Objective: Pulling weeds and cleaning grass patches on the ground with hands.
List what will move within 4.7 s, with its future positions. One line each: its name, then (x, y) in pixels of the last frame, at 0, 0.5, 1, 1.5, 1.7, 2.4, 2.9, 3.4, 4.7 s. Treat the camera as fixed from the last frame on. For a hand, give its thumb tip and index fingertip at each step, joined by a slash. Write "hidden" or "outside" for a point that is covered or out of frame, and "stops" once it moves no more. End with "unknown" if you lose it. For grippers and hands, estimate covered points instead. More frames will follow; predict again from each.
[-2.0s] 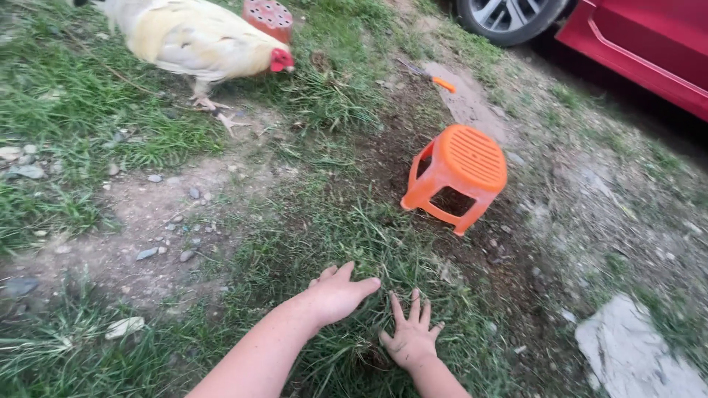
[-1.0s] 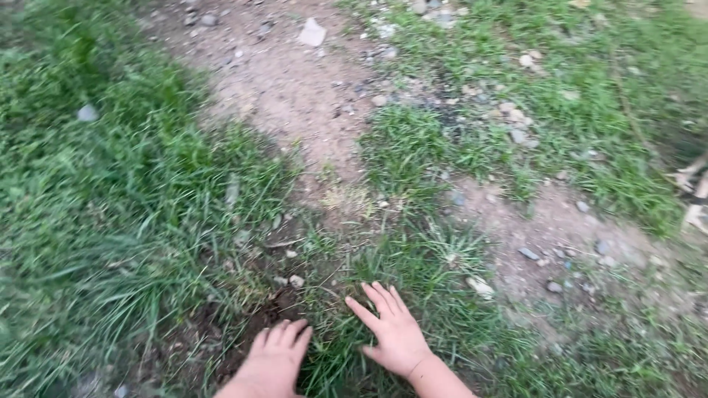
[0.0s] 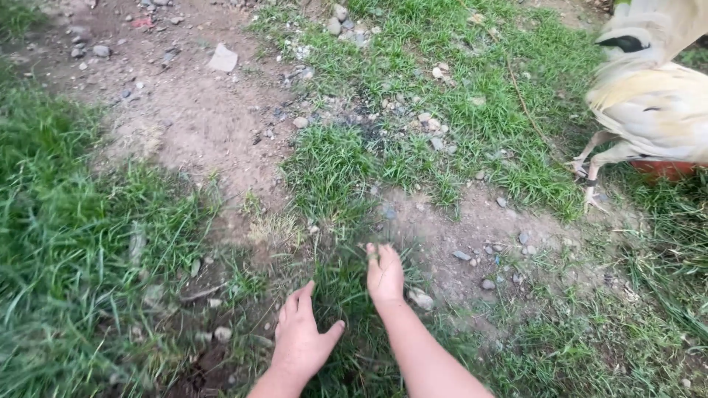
weed clump with pale stems and soil roots: (398, 265) (395, 263) (396, 263) (394, 264) (393, 264) (410, 266) (399, 268) (457, 303) (206, 295)
left hand: (342, 328)/(308, 282) (360, 288)/(338, 257) (354, 290)/(340, 253) (355, 290)/(341, 254) (342, 298)/(338, 256) (352, 287)/(337, 255) (352, 291)/(338, 256) (345, 297)/(332, 268) (202, 320)/(206, 270)
right hand: (364, 255)/(370, 252) (425, 246)/(416, 270) (428, 261)/(418, 278) (401, 245)/(401, 239) (368, 322)/(355, 291) (399, 297)/(400, 269) (402, 303)/(402, 297) (438, 320)/(447, 330) (305, 295)/(330, 285)

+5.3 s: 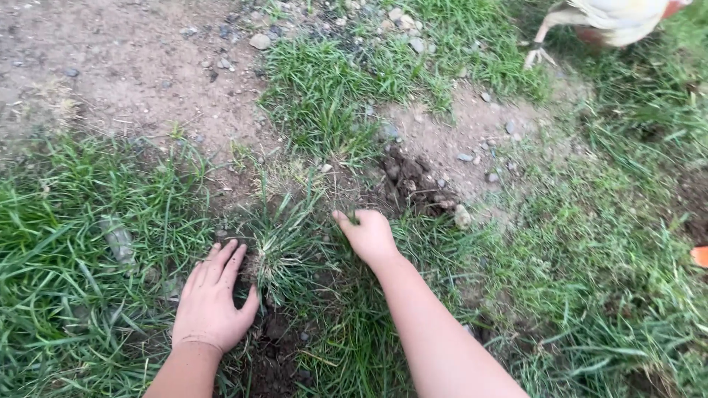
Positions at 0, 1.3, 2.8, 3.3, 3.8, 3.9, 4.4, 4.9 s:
weed clump with pale stems and soil roots: (277, 254) (277, 254) (277, 254) (277, 254) (372, 267) (387, 274) (338, 239) (278, 235)
left hand: (256, 288)/(243, 239) (251, 289)/(241, 246) (244, 291)/(234, 249) (241, 291)/(233, 251) (239, 289)/(231, 245) (241, 289)/(233, 247) (241, 288)/(233, 247) (249, 288)/(235, 249)
right hand: (333, 215)/(344, 230) (355, 281)/(337, 234) (326, 314)/(356, 244) (328, 251)/(333, 274) (414, 284)/(394, 278) (426, 294)/(410, 280) (320, 262)/(333, 235) (275, 271)/(286, 251)

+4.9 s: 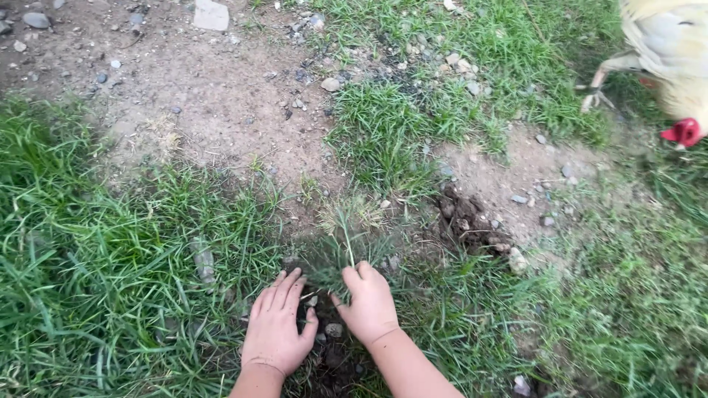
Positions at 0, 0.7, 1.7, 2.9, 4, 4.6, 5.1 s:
weed clump with pale stems and soil roots: (345, 265) outside outside stops
dark green grass clump with soil: (448, 287) (448, 287) (448, 287) (448, 287) (448, 287) (455, 261) (437, 267)
left hand: (311, 313)/(300, 274) (327, 303)/(308, 261) (580, 353)/(564, 313) (435, 321)/(407, 298) (474, 333)/(476, 292) (491, 273)/(472, 276) (449, 246)/(454, 273)
right hand: (335, 298)/(346, 279) (661, 308)/(648, 310) outside (477, 252)/(475, 271) (516, 334)/(531, 300) (533, 340)/(539, 315) (535, 341)/(538, 316)

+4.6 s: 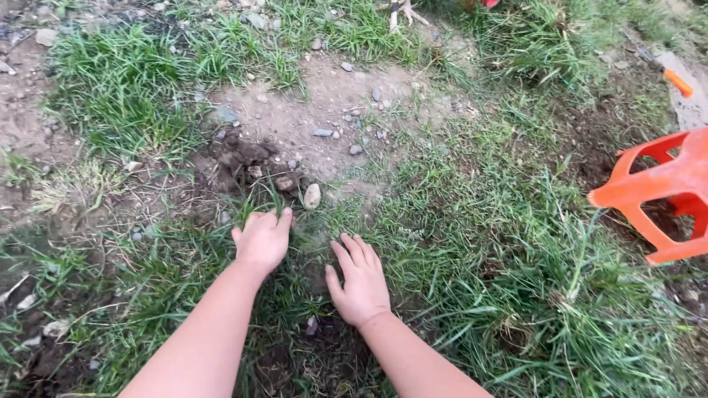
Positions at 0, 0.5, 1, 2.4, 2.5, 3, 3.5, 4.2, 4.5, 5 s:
dark green grass clump with soil: (261, 210) (237, 221) (210, 269) (562, 298) (554, 285) hidden hidden hidden hidden hidden
handful of short grass blades: hidden hidden hidden hidden hidden hidden (338, 224) (338, 224) (318, 229) (320, 220)
left hand: (286, 212)/(283, 222) (230, 194)/(247, 222) (144, 267)/(176, 279) (416, 289)/(400, 251) (346, 274)/(327, 234) (274, 303)/(241, 268) (336, 263)/(317, 231) (324, 257)/(310, 226) (331, 267)/(305, 225) (335, 268)/(311, 225)
right hand: (329, 269)/(336, 242) (330, 269)/(333, 243) (332, 269)/(337, 242) (540, 325)/(562, 297) (549, 346)/(572, 290) (333, 272)/(360, 226) (349, 242)/(359, 252) (335, 239)/(355, 207) (328, 236)/(319, 222) (319, 216)/(324, 231)

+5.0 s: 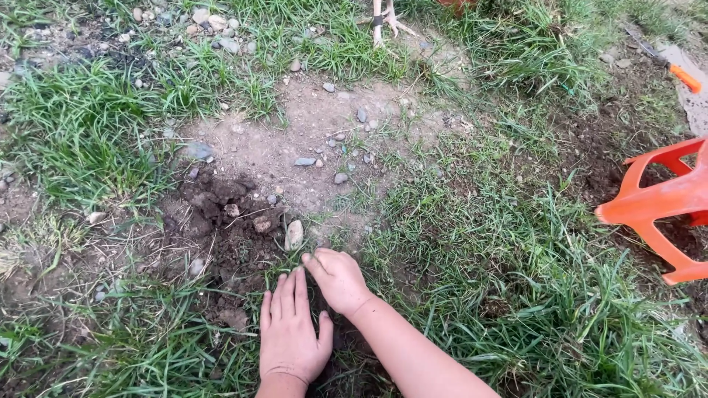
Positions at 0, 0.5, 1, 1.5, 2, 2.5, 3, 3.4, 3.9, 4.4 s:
handful of short grass blades: (306, 259) (387, 298) (366, 289) (410, 310) (393, 301) (414, 272) (388, 263) (383, 248) (402, 217) (393, 281)
left hand: (325, 312)/(297, 265) (316, 306)/(295, 270) (339, 311)/(312, 268) (334, 309)/(311, 272) (338, 309)/(313, 273) (352, 332)/(334, 276) (375, 320)/(337, 258) (372, 314)/(333, 254) (368, 308)/(333, 251) (370, 305)/(335, 250)
right hand: (305, 255)/(313, 269) (349, 302)/(377, 256) (357, 293)/(370, 305) (402, 288)/(422, 313) (389, 294)/(393, 314) (403, 274)/(409, 287) (379, 259)/(395, 271) (377, 256)/(383, 261) (389, 216)/(400, 201) (383, 269)/(393, 272)

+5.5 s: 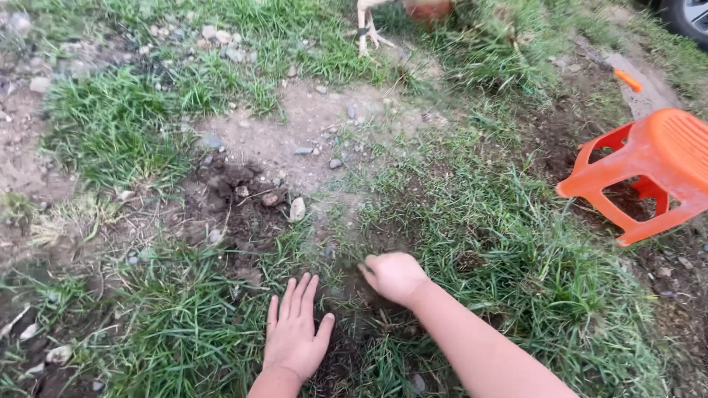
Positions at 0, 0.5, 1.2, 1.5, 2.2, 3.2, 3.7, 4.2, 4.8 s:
handful of short grass blades: (367, 271) (511, 288) hidden hidden hidden hidden hidden hidden hidden
left hand: (329, 317)/(309, 275) (419, 314)/(411, 284) (289, 303)/(295, 277) outside/(322, 368) outside/(225, 354) outside outside outside outside
right hand: (359, 270)/(374, 273) (535, 257)/(512, 257) (425, 339)/(432, 322) outside/(361, 385) outside/(293, 377) outside outside outside outside

